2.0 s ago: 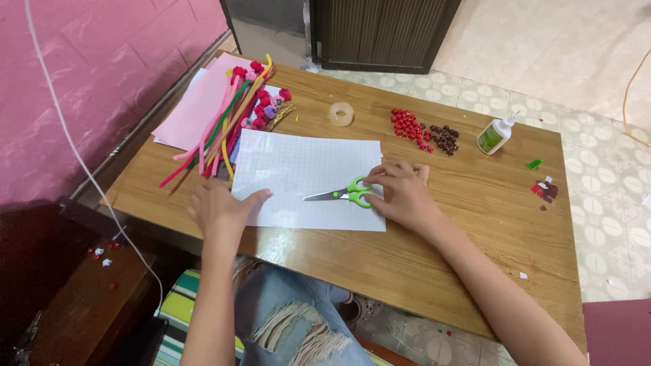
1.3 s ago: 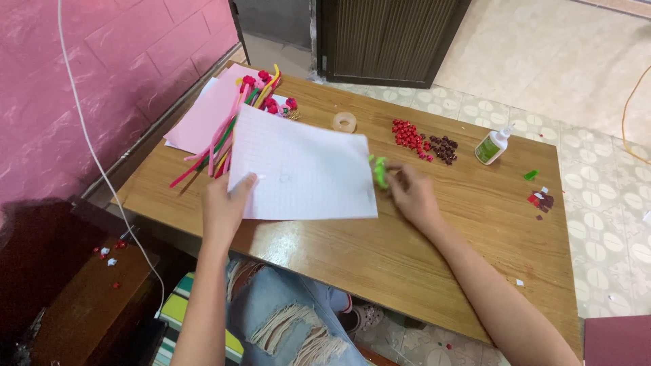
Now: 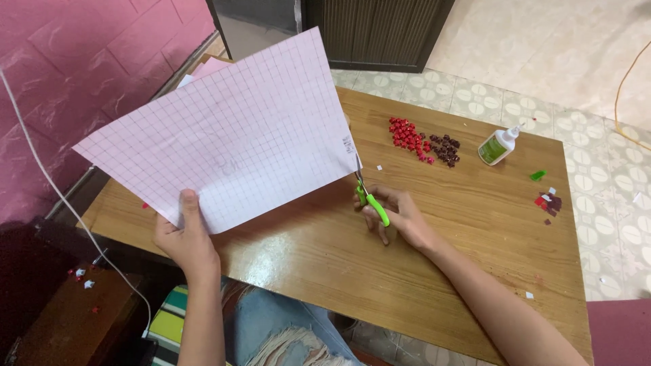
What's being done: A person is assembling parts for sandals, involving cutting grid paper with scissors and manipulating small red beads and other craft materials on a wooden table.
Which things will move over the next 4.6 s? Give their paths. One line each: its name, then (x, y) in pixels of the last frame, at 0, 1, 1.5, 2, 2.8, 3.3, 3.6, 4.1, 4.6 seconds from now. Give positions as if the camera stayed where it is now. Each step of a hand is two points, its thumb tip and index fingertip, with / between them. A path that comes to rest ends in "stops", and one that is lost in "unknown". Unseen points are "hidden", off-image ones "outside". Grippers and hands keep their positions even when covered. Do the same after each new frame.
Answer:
white grid paper sheet: (236, 137) (238, 138) (236, 136) (234, 135) (233, 135) (234, 135) (233, 135) (239, 139) (253, 146)
left hand: (188, 191)/(191, 189) (189, 191)/(192, 192) (189, 191)/(192, 192) (187, 191)/(189, 191) (185, 191)/(190, 191) (186, 192)/(191, 192) (185, 192)/(189, 191) (190, 190)/(195, 193) (201, 190)/(205, 189)

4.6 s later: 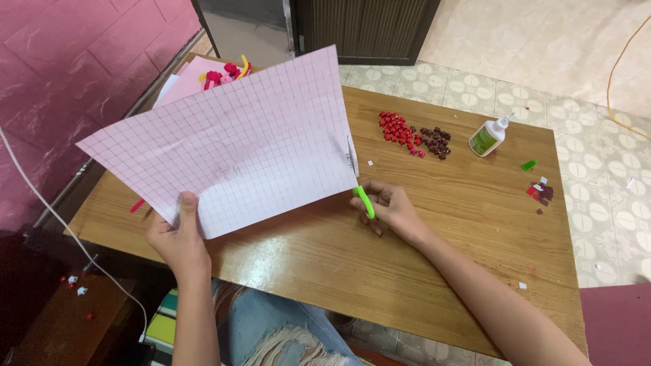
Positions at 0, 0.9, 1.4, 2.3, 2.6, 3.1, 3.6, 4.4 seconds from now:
white grid paper sheet: (236, 145) (236, 144) (236, 144) (240, 147) (254, 156) stops
left hand: (188, 192)/(192, 190) (187, 192)/(193, 192) (186, 191)/(192, 190) (191, 191)/(194, 189) (201, 192)/(202, 190) stops

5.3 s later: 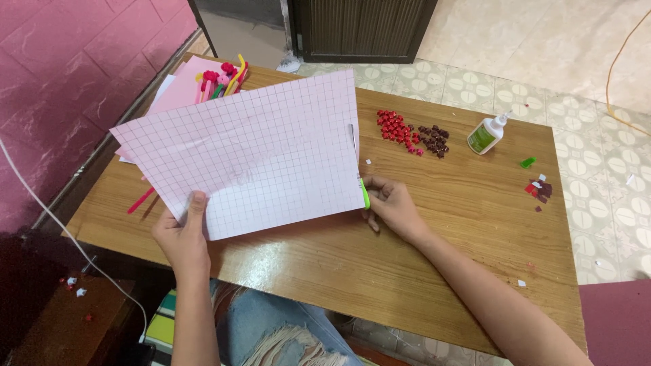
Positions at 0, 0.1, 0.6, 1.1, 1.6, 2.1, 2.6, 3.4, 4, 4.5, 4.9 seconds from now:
white grid paper sheet: (252, 156) (255, 157) (268, 167) (268, 167) (267, 167) (268, 167) (268, 167) (277, 178) stops
green-handled scissors: (361, 180) (363, 179) (370, 175) (368, 175) (367, 175) (367, 174) (368, 174) (376, 174) stops
left hand: (199, 192)/(199, 192) (200, 192)/(201, 190) (211, 194)/(210, 196) (208, 194)/(209, 195) (208, 194)/(209, 196) (209, 194)/(209, 195) (209, 195)/(210, 196) (219, 197)/(216, 194) stops
right hand: (359, 191)/(354, 192) (359, 190)/(354, 191) (364, 185)/(354, 177) (362, 187)/(354, 181) (363, 186)/(355, 185) (363, 186)/(356, 185) (363, 186)/(357, 188) (368, 182)/(359, 176) (370, 179)/(360, 174) (368, 179)/(360, 178) (369, 179)/(359, 180)

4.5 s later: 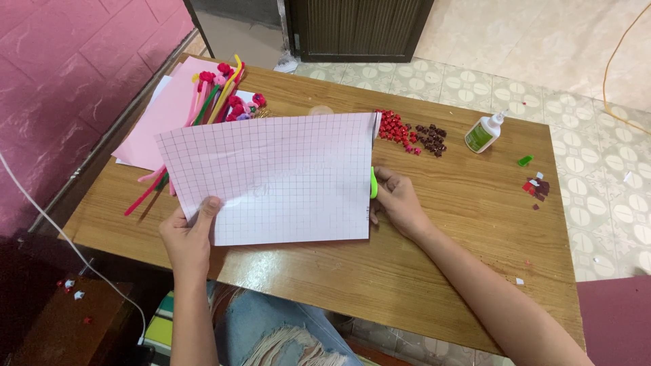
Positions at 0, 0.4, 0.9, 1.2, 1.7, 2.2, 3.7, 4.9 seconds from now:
white grid paper sheet: (274, 180) (274, 180) (268, 171) (265, 172) (258, 165) (260, 170) stops
green-handled scissors: (372, 171) (373, 171) (396, 153) (367, 176) (317, 228) (316, 231) (329, 220) (329, 220)
pink paper strip: hidden hidden (375, 151) (375, 151) (375, 151) (375, 151) (367, 166) (358, 173)
left hand: (215, 198)/(213, 193) (216, 198)/(212, 193) (207, 197)/(204, 191) (209, 196)/(204, 191) (207, 194)/(204, 189) (194, 200)/(174, 184) (351, 167)/(353, 157) (357, 170)/(368, 157)
right hand: (366, 179)/(358, 178) (366, 179)/(357, 180) (386, 169)/(380, 165) (372, 186)/(366, 167) (338, 229)/(329, 215) (347, 229)/(327, 214) (386, 172)/(381, 169) (369, 173)/(362, 171)

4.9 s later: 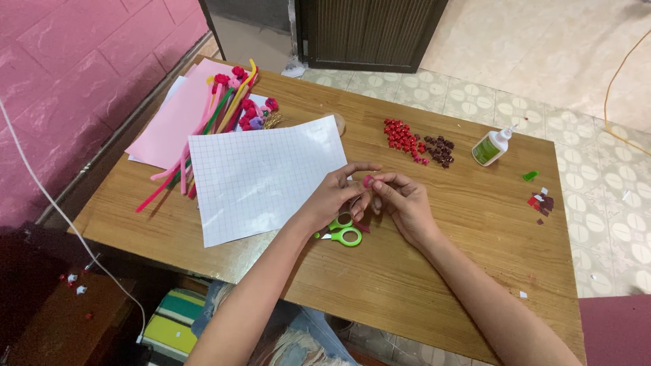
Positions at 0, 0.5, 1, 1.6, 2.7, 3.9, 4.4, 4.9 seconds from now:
pink paper strip: (367, 184) (375, 181) (370, 174) (371, 170) (364, 172) stops
left hand: (370, 182)/(380, 169) (366, 179)/(367, 172) (370, 182)/(365, 173) (367, 175)/(368, 167) (362, 171)/(363, 167) (364, 172)/(361, 174) (366, 170)/(365, 168) (363, 169)/(364, 168)
right hand: (380, 185)/(373, 183) (392, 176)/(387, 175) (382, 185)/(374, 176) (385, 187)/(374, 173) (375, 172)/(369, 172) stops

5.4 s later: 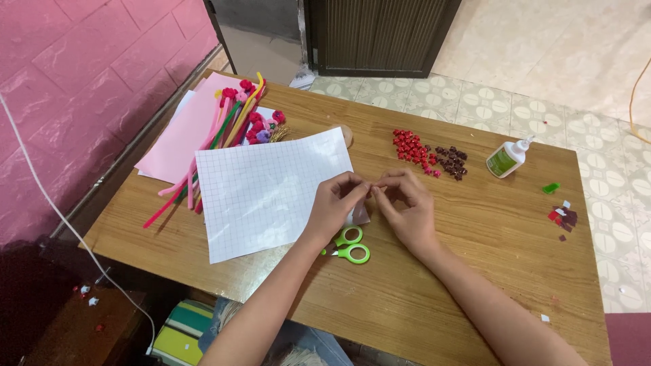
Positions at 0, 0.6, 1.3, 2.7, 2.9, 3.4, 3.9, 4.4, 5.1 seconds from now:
pink paper strip: (368, 190) (364, 192) (366, 187) (357, 176) (356, 175) (367, 180) (367, 180) (360, 179) (365, 176)
left hand: (366, 186)/(368, 192) (361, 179)/(366, 183) (363, 182)/(367, 185) (354, 177)/(360, 178) (351, 174)/(360, 176) (362, 184)/(368, 185) (364, 186)/(368, 188) (358, 180)/(364, 184) (359, 180)/(366, 179)
right hand: (375, 191)/(377, 185) (489, 166)/(488, 160) (583, 210)/(588, 210) (372, 188)/(360, 170) (371, 189)/(358, 168) (376, 181)/(370, 179) (375, 181)/(370, 181) (369, 188)/(365, 174) (372, 184)/(370, 173)

